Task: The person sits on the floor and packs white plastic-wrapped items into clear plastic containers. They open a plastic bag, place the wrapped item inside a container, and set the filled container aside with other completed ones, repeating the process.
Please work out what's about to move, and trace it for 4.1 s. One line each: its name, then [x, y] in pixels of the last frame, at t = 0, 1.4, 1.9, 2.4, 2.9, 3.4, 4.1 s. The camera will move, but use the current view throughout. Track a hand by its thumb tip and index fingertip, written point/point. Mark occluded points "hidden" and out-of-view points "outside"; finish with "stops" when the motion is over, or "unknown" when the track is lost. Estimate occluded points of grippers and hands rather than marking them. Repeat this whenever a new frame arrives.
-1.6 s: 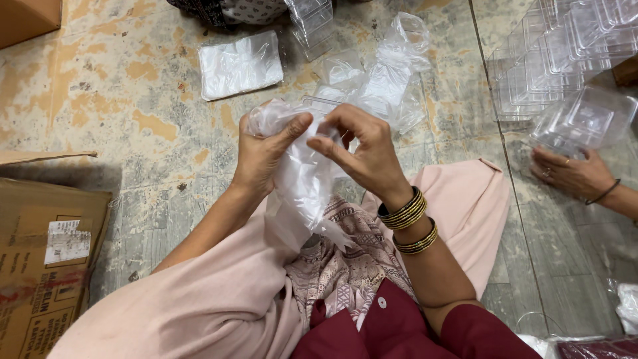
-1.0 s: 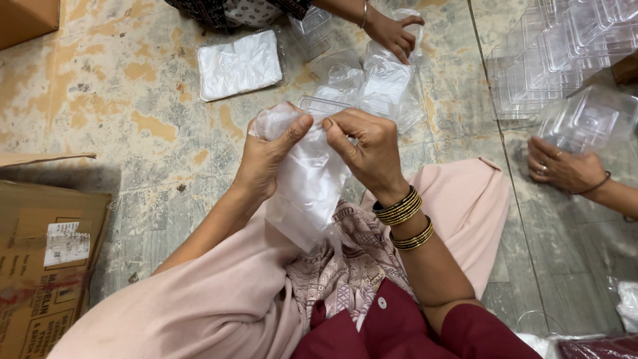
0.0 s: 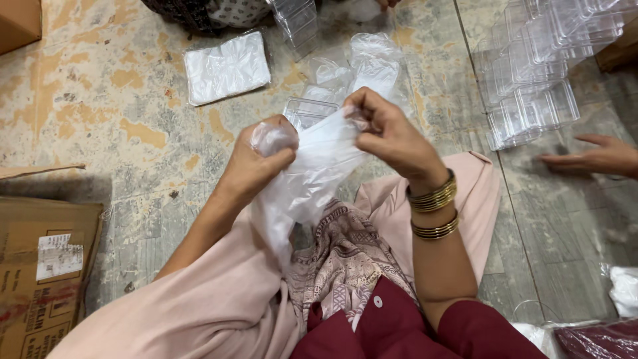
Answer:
bunch of thin plastic bags: [284, 184] [301, 163] [280, 172] [283, 177] [253, 187] [302, 167] [302, 167]
clear container in plastic bag: [329, 140] [316, 148] [294, 148] [297, 166] [279, 179] [361, 75] [373, 77]
left hand: [295, 155]/[298, 142] [290, 112]/[287, 116] [269, 105]/[275, 106] [265, 124]/[265, 122] [270, 126]/[270, 125] [269, 107]/[296, 114] [288, 119]/[293, 116]
right hand: [355, 139]/[347, 114] [327, 117]/[316, 104] [316, 150]/[315, 102] [315, 149]/[293, 133] [304, 152]/[294, 150] [400, 77]/[390, 77] [317, 108]/[322, 113]

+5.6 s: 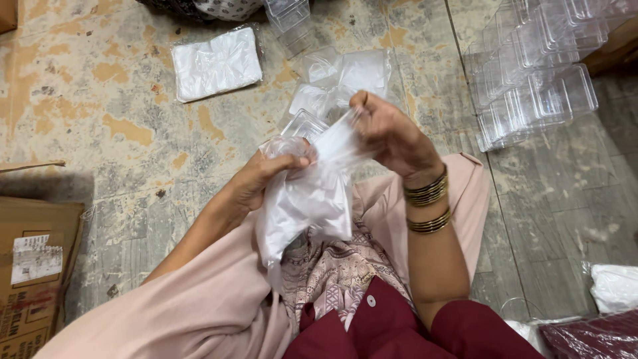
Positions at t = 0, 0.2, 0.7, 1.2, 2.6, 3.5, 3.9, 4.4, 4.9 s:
bunch of thin plastic bags: [299, 199] [296, 179] [281, 168] [284, 159] [279, 162] [292, 170] stops
clear container in plastic bag: [334, 145] [326, 155] [316, 144] [315, 137] [302, 144] [371, 109] [358, 92] stops
left hand: [304, 163]/[308, 152] [298, 152]/[301, 138] [294, 134]/[285, 108] [285, 139]/[286, 98] [255, 116]/[263, 112] [270, 121]/[289, 120] [285, 129]/[287, 127] [286, 123]/[289, 120] [283, 124]/[290, 122]
right hand: [372, 123]/[356, 109] [351, 149]/[342, 130] [328, 140]/[326, 134] [329, 132]/[312, 89] [301, 138]/[288, 124] [385, 112]/[385, 117] [357, 91]/[359, 83] [306, 138]/[310, 128] [295, 138]/[293, 137]

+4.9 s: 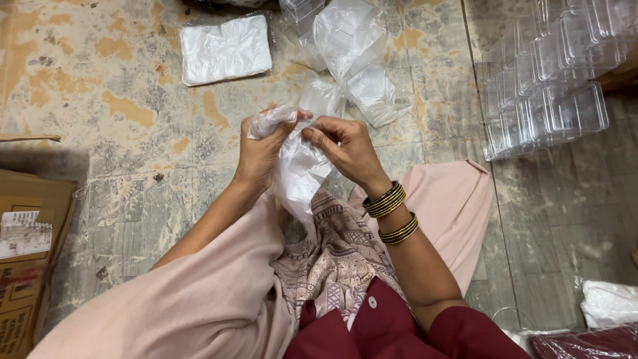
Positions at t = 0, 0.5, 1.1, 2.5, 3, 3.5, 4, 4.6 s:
bunch of thin plastic bags: [296, 165] [297, 166] [300, 166] [293, 170] [296, 167] [295, 164] [287, 163] [289, 185]
clear container in plastic bag: hidden hidden hidden [326, 151] [322, 150] [315, 151] [312, 145] [313, 150]
left hand: [296, 117]/[302, 116] [291, 110]/[296, 121] [300, 121]/[302, 121] [300, 150]/[300, 129] [311, 139]/[297, 117] [308, 133]/[304, 117] [301, 125]/[308, 113] [300, 144]/[304, 134]
right hand: [305, 132]/[303, 132] [311, 130]/[308, 133] [318, 124]/[315, 120] [352, 147]/[347, 130] [341, 154]/[342, 141] [332, 158]/[334, 135] [334, 153]/[336, 115] [342, 152]/[340, 109]

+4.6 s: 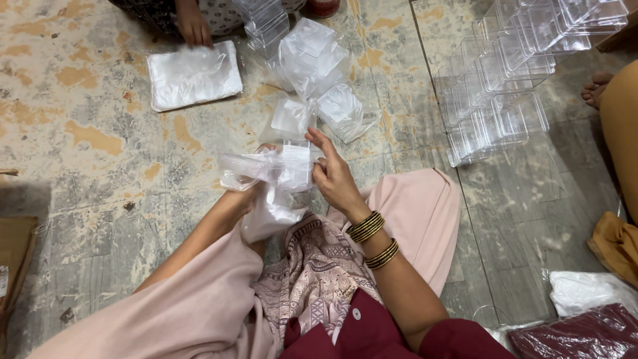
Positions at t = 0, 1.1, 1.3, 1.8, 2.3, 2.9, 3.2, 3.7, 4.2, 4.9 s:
bunch of thin plastic bags: [267, 204] [271, 210] [274, 207] [273, 196] [275, 198] [272, 202] [277, 202] [263, 240] [256, 202] [286, 182]
clear container in plastic bag: [289, 168] [282, 188] [282, 183] [237, 156] [248, 171] [349, 117] [330, 123] stops
stack of clear plastic containers: hidden hidden hidden hidden hidden [317, 165] [317, 165] [304, 169] [316, 145] [314, 141]
left hand: [275, 162]/[279, 153] [284, 164]/[292, 158] [280, 164]/[285, 159] [253, 144]/[255, 140] [254, 146]/[258, 143] [255, 146]/[275, 154] [258, 153]/[268, 149] [287, 199]/[288, 190] [265, 165]/[269, 168] [288, 141]/[289, 137]
right hand: [317, 168]/[312, 127] [315, 163]/[297, 155] [300, 172]/[290, 176] [295, 159]/[295, 147] [293, 121]/[284, 125] [397, 83]/[393, 88] [346, 100]/[368, 77] [304, 172]/[322, 142] [316, 145]/[332, 112] [317, 138]/[317, 150]

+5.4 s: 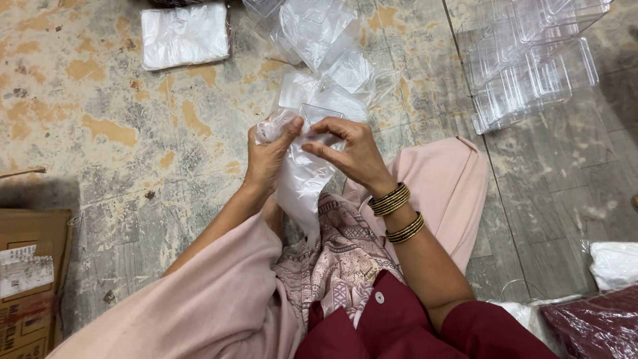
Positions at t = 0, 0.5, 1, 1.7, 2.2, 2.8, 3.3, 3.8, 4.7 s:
bunch of thin plastic bags: [299, 172] [300, 176] [303, 177] [298, 177] [301, 196] [299, 189] [302, 180] [292, 180] [295, 162]
clear container in plastic bag: hidden hidden hidden hidden [310, 142] [309, 145] [305, 141] [297, 150] [336, 81]
left hand: [300, 123]/[300, 122] [299, 127]/[300, 125] [299, 131]/[299, 124] [289, 123]/[293, 126] [288, 130]/[310, 137] [290, 141]/[286, 121] [292, 151]/[292, 141] [294, 141]/[295, 140] [277, 124]/[292, 120]
right hand: [309, 146]/[312, 135] [316, 132]/[315, 135] [316, 132]/[318, 134] [311, 138]/[310, 138] [329, 118]/[321, 127] [339, 122]/[323, 112] [329, 117]/[318, 106] [322, 128]/[316, 120] [358, 78]/[352, 78]

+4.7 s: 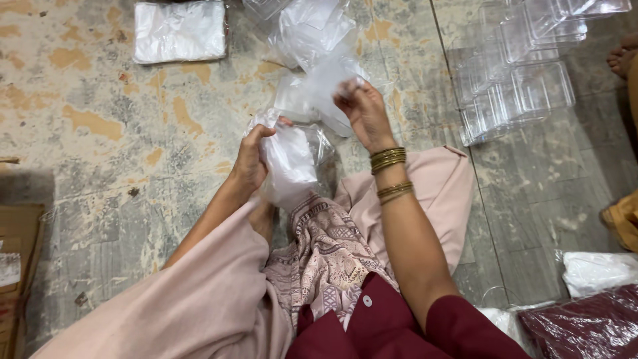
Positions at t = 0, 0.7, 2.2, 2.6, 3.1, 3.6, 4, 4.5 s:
bunch of thin plastic bags: [287, 165] [287, 168] [287, 169] [288, 204] [280, 170] [282, 176] [292, 176] [295, 187]
clear container in plastic bag: [331, 88] [297, 83] stops
clear container in plastic bag: hidden hidden hidden [320, 163] [307, 155] [297, 151] [299, 155] [283, 160]
left hand: [271, 127]/[286, 124] [286, 129]/[285, 125] [276, 128]/[276, 130] [289, 169]/[300, 160] [292, 153]/[295, 126] [284, 133]/[289, 121] [290, 137]/[290, 132] [295, 143]/[298, 146]
right hand: [352, 87]/[347, 86] [301, 132]/[301, 137] [303, 131]/[302, 133] [341, 121]/[332, 125] [322, 161]/[327, 151] [315, 145]/[316, 120] [319, 143]/[311, 132] [317, 143]/[318, 149]

